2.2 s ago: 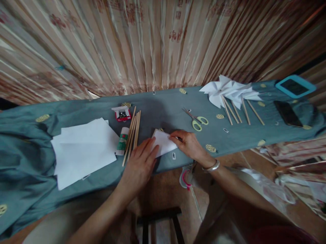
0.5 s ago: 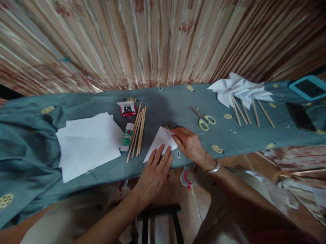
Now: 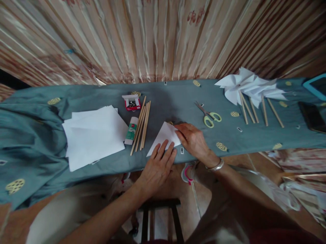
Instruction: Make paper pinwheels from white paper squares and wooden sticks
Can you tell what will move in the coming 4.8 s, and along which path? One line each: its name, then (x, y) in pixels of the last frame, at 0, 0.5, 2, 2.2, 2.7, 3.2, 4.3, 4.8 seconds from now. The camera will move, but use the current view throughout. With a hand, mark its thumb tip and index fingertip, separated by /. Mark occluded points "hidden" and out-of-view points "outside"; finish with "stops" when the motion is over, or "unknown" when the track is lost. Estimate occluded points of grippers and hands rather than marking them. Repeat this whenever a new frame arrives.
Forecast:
white paper square: (165, 139) (165, 139) (168, 139) (167, 139) (171, 141) (181, 140) (178, 142) (177, 142)
left hand: (171, 167)/(176, 151) (171, 167)/(176, 151) (148, 171)/(158, 156) (142, 177)/(152, 160) (164, 168)/(172, 151) (172, 163)/(183, 149) (186, 172)/(191, 160) (186, 172)/(192, 161)
right hand: (177, 131)/(173, 128) (175, 134)/(173, 125) (189, 144)/(179, 139) (189, 144)/(180, 138) (189, 143)/(184, 133) unknown

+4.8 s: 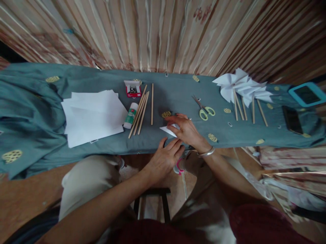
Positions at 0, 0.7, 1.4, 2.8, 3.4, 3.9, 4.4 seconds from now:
white paper square: (173, 130) (172, 129) (173, 128) (179, 127) stops
left hand: (179, 157)/(184, 149) (179, 158)/(184, 149) (165, 147)/(166, 137) stops
right hand: (168, 126)/(163, 122) (167, 126)/(163, 121) (167, 126)/(163, 122) (175, 142)/(168, 133) (185, 147)/(179, 138) (187, 148)/(180, 140) (185, 140)/(180, 134)

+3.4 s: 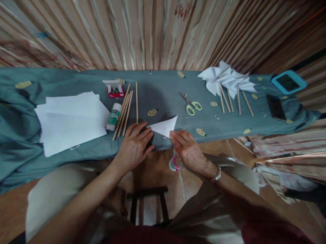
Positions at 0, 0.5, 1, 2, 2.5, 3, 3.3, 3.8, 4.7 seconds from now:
white paper square: (165, 127) (166, 127) (164, 126) (163, 124) (164, 125) (165, 122) (160, 106) (140, 99) (135, 100)
left hand: (153, 145)/(154, 135) (153, 145)/(155, 135) (153, 144)/(153, 135) (153, 144)/(154, 134) (152, 145)/(153, 135) (153, 140)/(155, 129) (155, 128)/(151, 118) (151, 113)/(148, 110) (145, 110)/(145, 112)
right hand: (173, 145)/(167, 136) (175, 145)/(167, 138) (173, 138)/(167, 132) (173, 125)/(171, 116) (173, 140)/(168, 142) (164, 115)/(169, 106) (169, 99)/(172, 96) (145, 96)/(149, 93) (151, 90)/(151, 99)

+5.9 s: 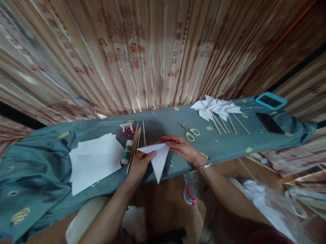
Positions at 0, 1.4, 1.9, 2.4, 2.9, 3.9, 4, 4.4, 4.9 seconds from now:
white paper square: (157, 157) (155, 151) (156, 152) (158, 153) (158, 150) (170, 143) (168, 145) (163, 154) (165, 153)
left hand: (158, 151)/(157, 148) (158, 150)/(157, 148) (158, 151)/(156, 148) (158, 151)/(158, 149) (156, 150)/(156, 146) (160, 151)/(159, 147) (161, 152)/(160, 145) (160, 158)/(158, 144) unknown
right hand: (167, 145)/(163, 139) (168, 149)/(165, 142) (168, 147)/(165, 142) (168, 145)/(164, 144) (164, 145)/(161, 145) (173, 136)/(175, 140) (171, 139)/(172, 143) (167, 143)/(165, 141) (171, 139)/(167, 136)

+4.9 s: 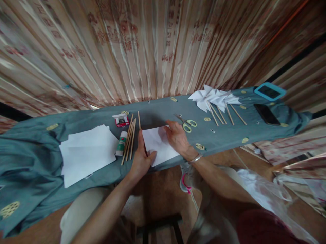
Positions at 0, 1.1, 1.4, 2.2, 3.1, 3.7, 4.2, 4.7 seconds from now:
white paper square: (160, 144) (161, 144) (161, 143) (161, 143) (161, 146) (156, 143) stops
green-handled scissors: (186, 123) (186, 123) (186, 122) (196, 136) outside (165, 215) (167, 198) (166, 197)
right hand: (167, 130)/(163, 128) (183, 125)/(183, 118) (189, 126)/(187, 123) (186, 133)/(184, 131) (175, 220)/(165, 211) (166, 207)/(161, 194) (167, 194)/(158, 187) (166, 193)/(158, 184)

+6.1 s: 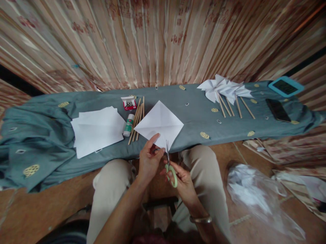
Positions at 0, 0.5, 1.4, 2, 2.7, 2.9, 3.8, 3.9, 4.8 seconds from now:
white paper square: (159, 125) (158, 125) (156, 124) (154, 121) (155, 122) (155, 123) (165, 127) stops
green-handled scissors: (170, 167) (168, 168) (167, 171) (165, 172) (166, 171) (166, 171) (170, 167) stops
left hand: (165, 149)/(159, 135) (164, 148)/(159, 134) (163, 147)/(155, 131) (161, 147)/(153, 130) (161, 146)/(154, 130) (161, 146)/(154, 130) (170, 152)/(163, 134) stops
right hand: (165, 172)/(161, 163) (163, 175)/(161, 163) (162, 176)/(159, 164) (160, 178)/(157, 165) (161, 177)/(158, 167) (161, 178)/(158, 167) (169, 173)/(163, 160) (168, 173)/(163, 160) (166, 173)/(163, 161)

